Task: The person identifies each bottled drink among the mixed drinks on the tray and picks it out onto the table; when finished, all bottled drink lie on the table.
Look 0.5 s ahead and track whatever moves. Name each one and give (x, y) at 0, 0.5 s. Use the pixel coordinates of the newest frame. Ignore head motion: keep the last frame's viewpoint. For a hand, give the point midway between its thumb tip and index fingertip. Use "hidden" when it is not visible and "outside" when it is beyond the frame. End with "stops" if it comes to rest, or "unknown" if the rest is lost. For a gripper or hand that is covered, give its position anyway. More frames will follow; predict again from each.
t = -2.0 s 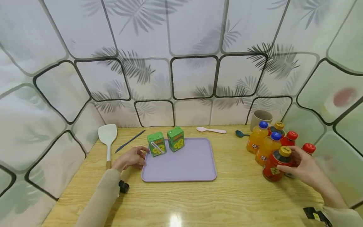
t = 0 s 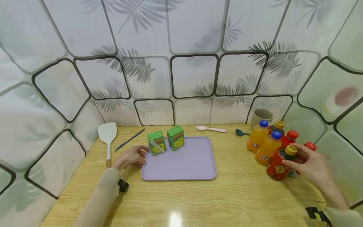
right hand: (285, 151) (288, 142)

